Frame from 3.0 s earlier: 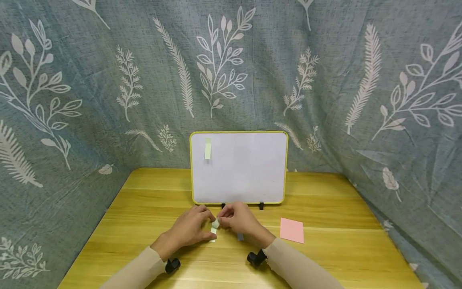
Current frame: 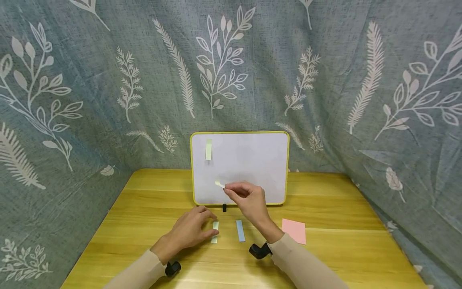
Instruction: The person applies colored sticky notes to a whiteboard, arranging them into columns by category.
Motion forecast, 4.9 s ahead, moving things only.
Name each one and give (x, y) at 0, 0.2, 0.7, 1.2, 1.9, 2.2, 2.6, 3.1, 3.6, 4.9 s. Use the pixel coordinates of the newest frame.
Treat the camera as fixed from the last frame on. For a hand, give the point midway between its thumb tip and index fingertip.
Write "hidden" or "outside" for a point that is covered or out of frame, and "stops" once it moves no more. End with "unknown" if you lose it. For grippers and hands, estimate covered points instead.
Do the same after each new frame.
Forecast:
pale green sticky note strip: (220, 185) (219, 182) (218, 175) (214, 172) (209, 171) stops
left hand: (223, 222) (220, 215) (211, 189) (205, 170) (203, 159) (205, 157) (204, 155) (205, 155) (206, 154) (207, 152)
right hand: (231, 189) (229, 186) (227, 181) (222, 180) (214, 177) stops

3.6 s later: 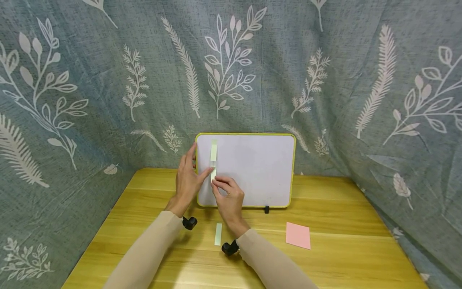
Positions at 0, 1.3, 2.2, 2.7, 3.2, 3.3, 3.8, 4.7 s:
left hand: (211, 155) (212, 153) (212, 151) (211, 151) (210, 152) (210, 152) (209, 154) (207, 174)
right hand: (218, 180) (218, 181) (218, 182) (218, 182) (219, 185) (219, 185) (222, 188) (230, 203)

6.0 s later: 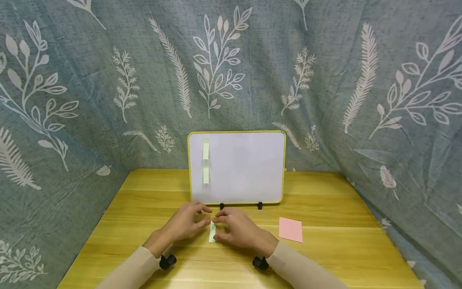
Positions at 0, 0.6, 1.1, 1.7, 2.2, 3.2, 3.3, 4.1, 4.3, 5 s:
pale green sticky note strip: (212, 231) (212, 231) (212, 231) (212, 231) (213, 231) (213, 228) (213, 227) (213, 227) (213, 226) (216, 221)
left hand: (217, 214) (214, 222) (214, 227) (215, 229) (216, 229) (216, 229) stops
right hand: (220, 226) (218, 232) (218, 232) (219, 233) (219, 235) (220, 229) (220, 229) (219, 226) (220, 223) (224, 212)

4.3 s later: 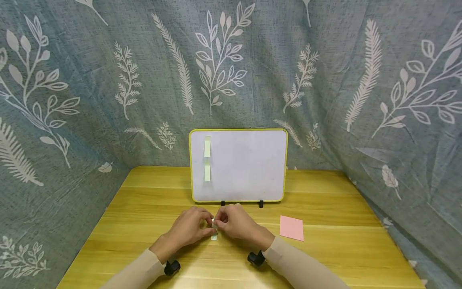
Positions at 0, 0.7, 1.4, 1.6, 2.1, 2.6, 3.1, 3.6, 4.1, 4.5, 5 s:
pale green sticky note strip: (214, 223) (217, 218) (218, 214) (218, 213) (220, 211) (221, 209) (223, 206) (224, 197) (219, 191) (218, 189) (215, 188)
left hand: (219, 226) (221, 225) (221, 223) (221, 222) (221, 221) (221, 221) (222, 221) (221, 224) (221, 223) (216, 210) (206, 194)
right hand: (221, 220) (225, 210) (226, 205) (227, 204) (229, 202) (230, 200) (232, 196) (234, 192) (230, 192) (227, 192) (223, 193)

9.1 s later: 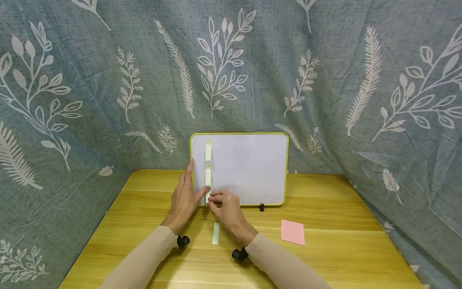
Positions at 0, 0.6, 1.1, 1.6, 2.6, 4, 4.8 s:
left hand: (207, 173) (208, 172) (208, 171) (208, 170) (207, 170) (203, 173) (210, 190)
right hand: (215, 199) (217, 200) (217, 202) (217, 204) (215, 207) (218, 207) (238, 211)

